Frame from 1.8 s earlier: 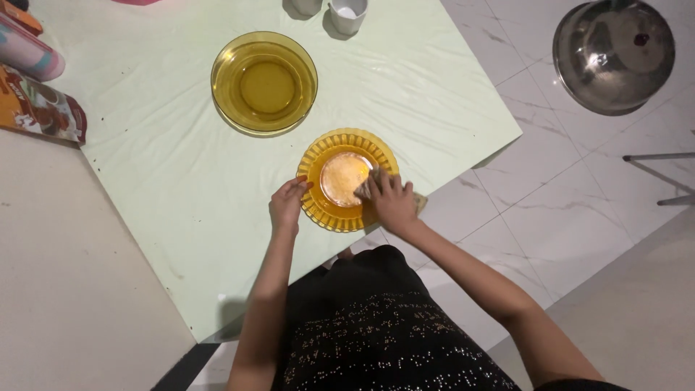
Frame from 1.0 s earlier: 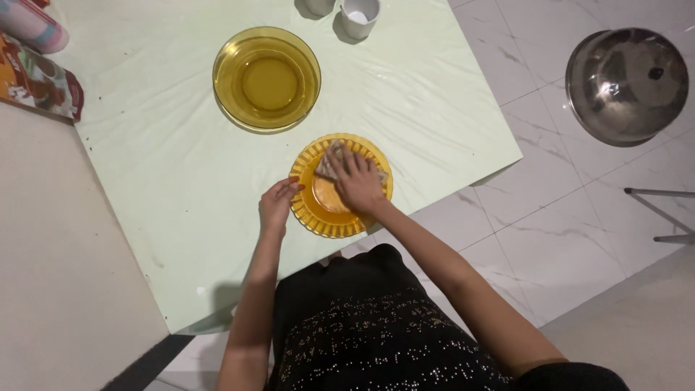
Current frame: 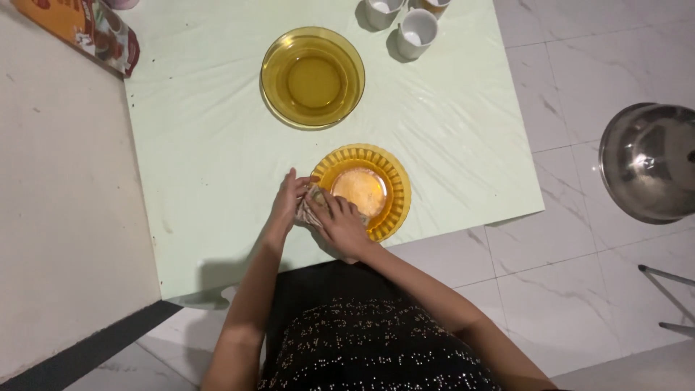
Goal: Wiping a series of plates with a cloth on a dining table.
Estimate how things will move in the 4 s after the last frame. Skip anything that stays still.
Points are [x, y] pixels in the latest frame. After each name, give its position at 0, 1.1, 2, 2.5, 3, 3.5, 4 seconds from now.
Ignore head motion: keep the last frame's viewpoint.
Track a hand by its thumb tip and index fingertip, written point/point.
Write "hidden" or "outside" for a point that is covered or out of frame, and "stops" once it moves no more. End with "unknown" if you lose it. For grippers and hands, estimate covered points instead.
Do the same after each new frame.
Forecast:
brown patterned cloth: [319, 206] [397, 204] [381, 187] [337, 214] [327, 174] [321, 199] [330, 195]
left hand: [293, 170]/[312, 178] [312, 181]/[317, 180] [312, 183]/[316, 181] [314, 184]/[317, 180] [304, 176]/[314, 182] [287, 169]/[309, 178] [298, 175]/[312, 181]
right hand: [316, 227]/[310, 197] [399, 220]/[393, 189] [374, 203]/[373, 173] [335, 233]/[329, 203] [322, 194]/[314, 161] [316, 217]/[309, 185] [330, 209]/[317, 184]

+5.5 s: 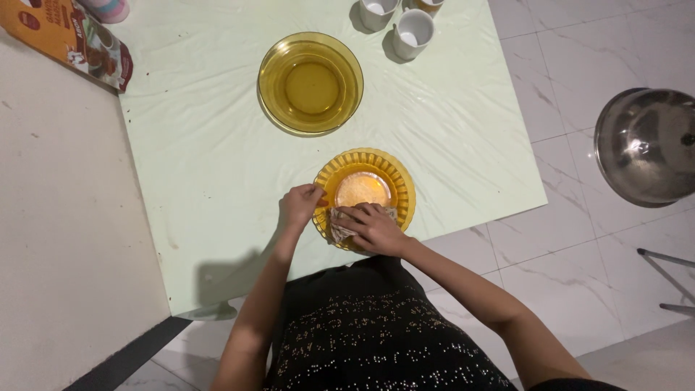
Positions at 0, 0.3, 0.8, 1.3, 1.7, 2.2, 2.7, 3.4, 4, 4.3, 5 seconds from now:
amber glass plate with fluted rim: [364, 199] [364, 199] [364, 199] [364, 199] [364, 199] [364, 197] [362, 195] [363, 194] [388, 224] stops
brown patterned cloth: [351, 223] [350, 222] [351, 222] [351, 223] [346, 225] [346, 170] [409, 200] [326, 228] [321, 211] [319, 208] [329, 167]
left hand: [320, 188]/[323, 192] [322, 190]/[320, 204] [322, 190]/[318, 204] [321, 189]/[318, 205] [313, 188]/[319, 203] [309, 183]/[320, 199] [316, 186]/[322, 202] [324, 182]/[316, 174] [451, 273]/[458, 254] [442, 273]/[451, 256] [453, 315]/[465, 286]
right hand: [353, 239]/[333, 221] [353, 238]/[333, 220] [353, 238]/[333, 220] [353, 238]/[333, 220] [347, 239]/[327, 220] [340, 193]/[327, 169] [400, 210]/[390, 186] [329, 248]/[312, 221] [324, 232]/[307, 203] [320, 227]/[303, 198] [326, 187]/[319, 158]

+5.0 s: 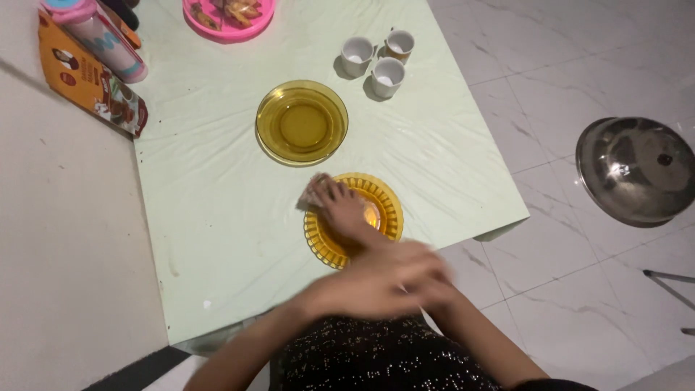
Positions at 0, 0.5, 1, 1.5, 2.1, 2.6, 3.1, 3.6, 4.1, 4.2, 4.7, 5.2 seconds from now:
amber glass plate with fluted rim: [353, 220] [353, 221] [358, 223] [359, 226] [346, 225] [351, 223] [359, 207] [349, 207] [354, 199] [361, 194] [353, 194] [349, 200]
brown patterned cloth: [320, 192] [397, 221] [424, 219] [352, 198] [376, 201] [385, 200] [352, 199] [389, 181] [366, 174] [356, 175] [367, 165] [396, 186]
left hand: [431, 305]/[441, 279] [336, 261]/[348, 245] [355, 242]/[365, 236] [354, 225]/[351, 223] [334, 221]/[335, 218] [323, 230]/[327, 228] [343, 218]/[347, 206] [318, 219]/[321, 215] [329, 208]/[330, 194] [335, 204]/[336, 188] [321, 197]/[324, 191] [297, 210]/[298, 205]
right hand: [318, 212]/[311, 185] [395, 235]/[392, 207] [422, 214]/[430, 195] [349, 206]/[354, 183] [378, 177]/[380, 193] [395, 176]/[385, 186] [337, 186]/[355, 191] [396, 154]/[384, 163] [363, 143]/[366, 155] [345, 153]/[359, 166] [359, 139]/[367, 147] [411, 162]/[395, 159]

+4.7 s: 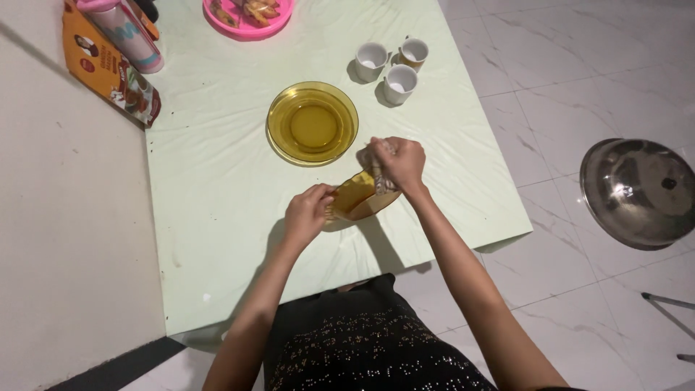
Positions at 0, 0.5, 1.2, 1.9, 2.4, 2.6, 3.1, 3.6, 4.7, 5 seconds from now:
amber glass plate with fluted rim: [362, 197] [355, 202] [364, 203] [326, 193] [329, 199] [352, 189] [372, 211] [363, 214] stops
brown patterned cloth: [377, 168] [402, 192] [361, 169] [334, 210] [360, 203] [363, 229] [451, 218] [413, 207] [401, 209] [354, 208]
left hand: [329, 197]/[333, 191] [305, 209]/[306, 204] [353, 199]/[356, 186] [308, 190]/[303, 176] [326, 196]/[315, 181] [351, 206]/[335, 176] [365, 247]/[387, 237] [338, 259]/[355, 243] [342, 250]/[318, 214] [340, 250]/[318, 214]
right hand: [371, 142]/[378, 151] [418, 169]/[403, 166] [358, 147]/[364, 157] [338, 216]/[343, 191] [364, 191]/[365, 181] [378, 209]/[366, 205] [466, 212]/[448, 202] [407, 211]/[421, 188] [394, 223]/[383, 205] [356, 223]/[345, 201]

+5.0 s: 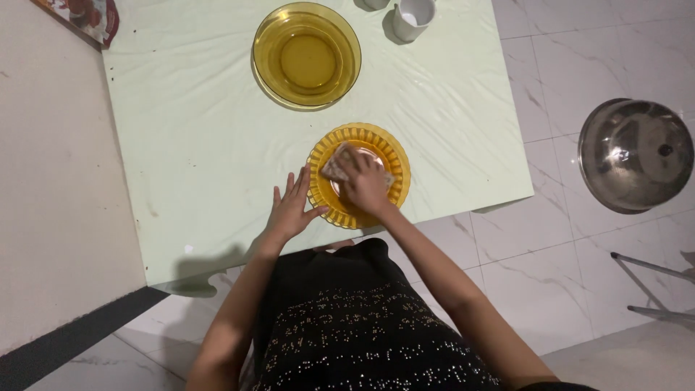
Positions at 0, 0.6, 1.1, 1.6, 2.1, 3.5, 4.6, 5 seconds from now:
amber glass plate with fluted rim: [358, 176] [359, 175] [356, 174] [355, 170] [359, 170] [451, 250] [673, 240] outside
brown patterned cloth: [347, 164] [329, 167] [411, 170] [326, 208] [252, 177] stops
left hand: [328, 209]/[307, 168] [328, 212]/[304, 170] [330, 211]/[315, 172] [309, 196]/[307, 182] [246, 177]/[230, 151] [411, 257]/[418, 250] [660, 212]/[654, 203] outside
right hand: [348, 181]/[338, 156] [325, 187]/[312, 158] [403, 179]/[399, 151] [325, 229]/[319, 195] [323, 215]/[330, 183] [472, 305]/[475, 292] [683, 279]/[687, 266] outside

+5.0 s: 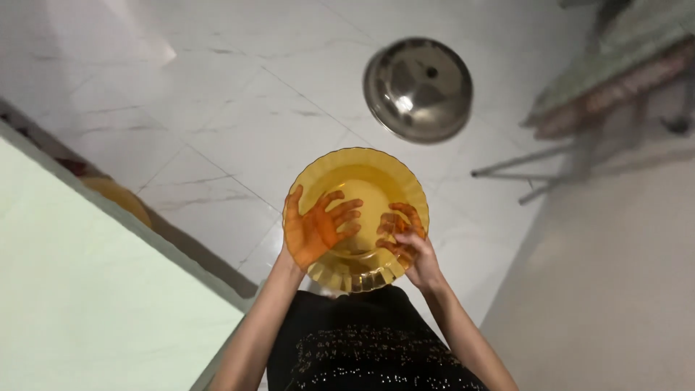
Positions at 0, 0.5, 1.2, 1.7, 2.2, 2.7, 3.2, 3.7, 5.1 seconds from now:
amber glass plate with fluted rim: [356, 219] [306, 139] [126, 113] [20, 102] outside outside outside outside outside
left hand: [299, 183]/[345, 189] [244, 131]/[282, 113] [45, 134]/[67, 111] outside outside outside outside outside [16, 255]/[9, 266]
right hand: [401, 232]/[394, 204] [351, 106]/[318, 116] [142, 81]/[135, 89] [13, 60]/[15, 75] outside outside outside outside outside

